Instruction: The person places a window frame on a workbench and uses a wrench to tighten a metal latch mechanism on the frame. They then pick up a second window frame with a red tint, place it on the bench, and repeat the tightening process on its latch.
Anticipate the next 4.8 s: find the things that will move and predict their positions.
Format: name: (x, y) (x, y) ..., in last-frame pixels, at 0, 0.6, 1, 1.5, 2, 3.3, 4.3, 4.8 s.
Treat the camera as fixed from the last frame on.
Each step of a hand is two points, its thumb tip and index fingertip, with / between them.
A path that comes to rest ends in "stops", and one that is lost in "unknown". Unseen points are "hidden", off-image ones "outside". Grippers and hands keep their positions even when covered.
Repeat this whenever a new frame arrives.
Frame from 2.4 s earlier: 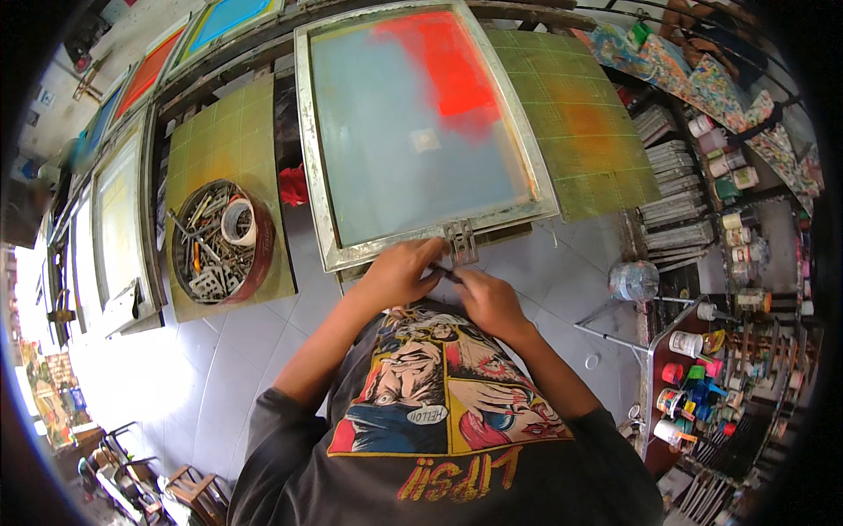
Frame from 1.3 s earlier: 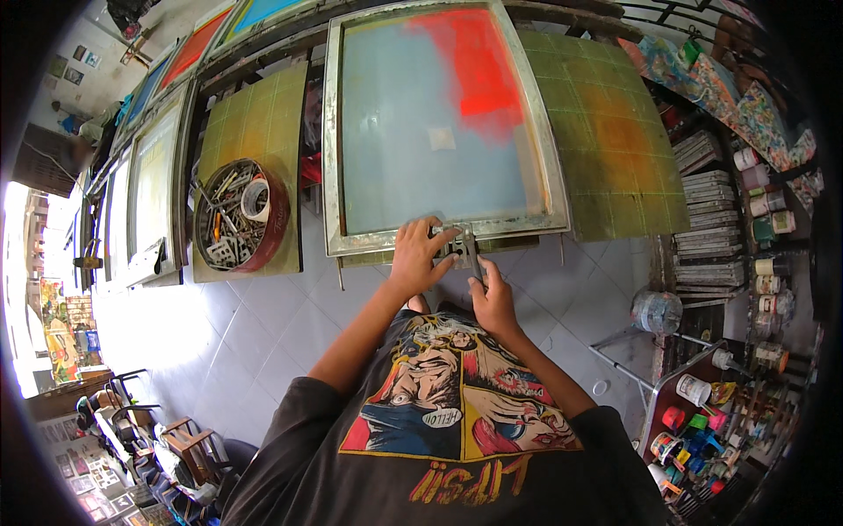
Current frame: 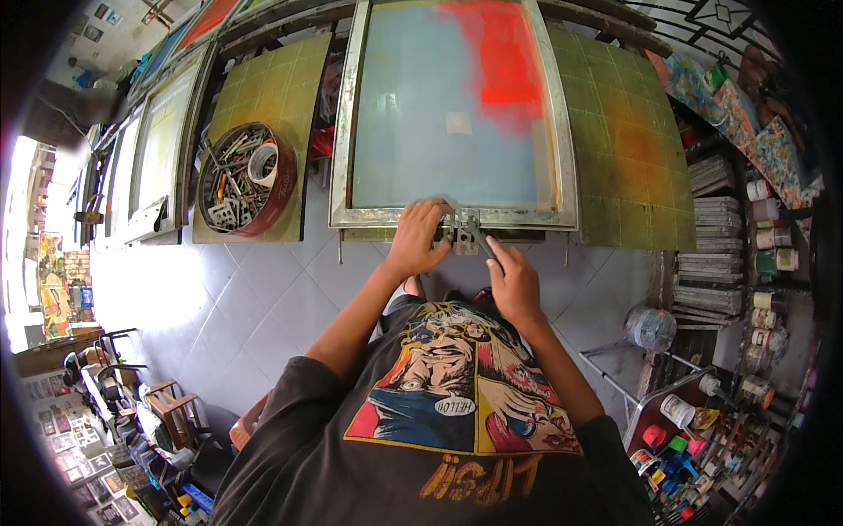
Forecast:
small dark wrench: (486, 247) (476, 258) (464, 262) (483, 231) (478, 225) (481, 214) (490, 223) (490, 221)
left hand: (447, 240)/(449, 213) (450, 243)/(455, 217) (452, 243)/(454, 219) (453, 238)/(454, 216) (451, 231)/(451, 218) (455, 223)/(449, 209) (461, 228)/(452, 214) (461, 226)/(455, 214)
right hand: (493, 261)/(492, 237) (468, 274)/(476, 246) (454, 278)/(467, 245) (501, 243)/(485, 225) (478, 231)/(483, 216) (479, 221)/(478, 206) (491, 231)/(487, 212) (487, 228)/(486, 211)

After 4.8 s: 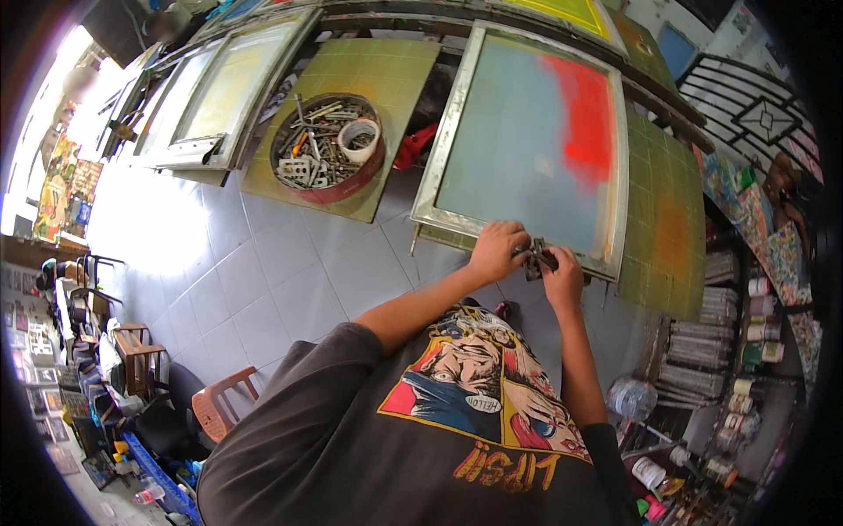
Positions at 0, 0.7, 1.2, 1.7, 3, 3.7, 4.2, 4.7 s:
slotted metal latch bracket: (535, 260) (534, 260) (534, 262) (531, 259) (495, 241) (432, 222) stops
small dark wrench: (548, 259) (551, 260) (551, 261) (548, 266) (557, 269) (565, 269) (567, 271) (507, 241)
left hand: (525, 257)/(523, 244) (522, 254)/(520, 242) (525, 257)/(524, 243) (522, 280)/(525, 235) (475, 258)/(495, 217) (418, 237)/(434, 196) (416, 237)/(426, 194) (424, 238)/(419, 194)
right hand: (544, 264)/(548, 249) (542, 261)/(547, 248) (544, 262)/(551, 252) (543, 266)/(549, 255) (554, 268)/(558, 257) (559, 268)/(563, 257) (560, 268)/(565, 257) (494, 242)/(500, 231)

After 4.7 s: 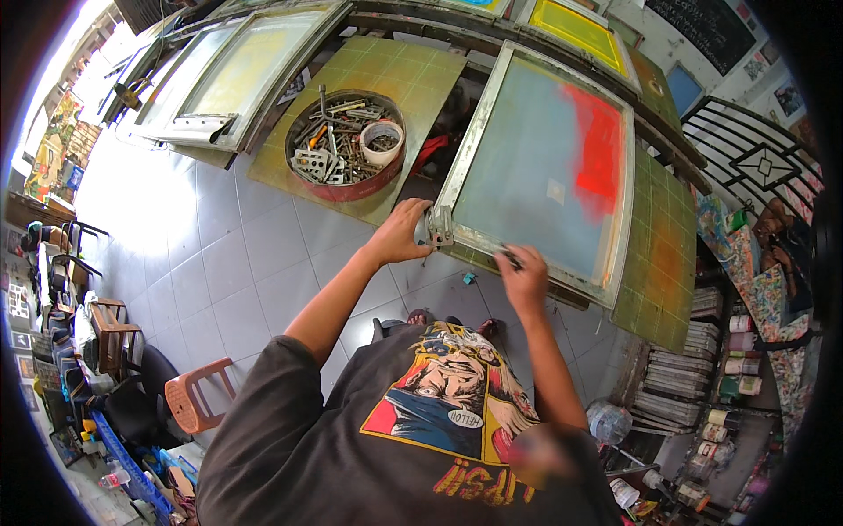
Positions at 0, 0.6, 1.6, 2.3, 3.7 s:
small dark wrench: (512, 259) (433, 234) (466, 238) (433, 225) (510, 232)
left hand: (430, 248)/(430, 203) (432, 252)/(429, 208) (434, 250)/(425, 207) (434, 249)/(425, 205) (416, 237)/(414, 203)
right hand: (499, 259)/(506, 249) (441, 239)/(434, 226) (472, 239)/(471, 229) (438, 231)/(439, 220) (498, 234)/(499, 227)

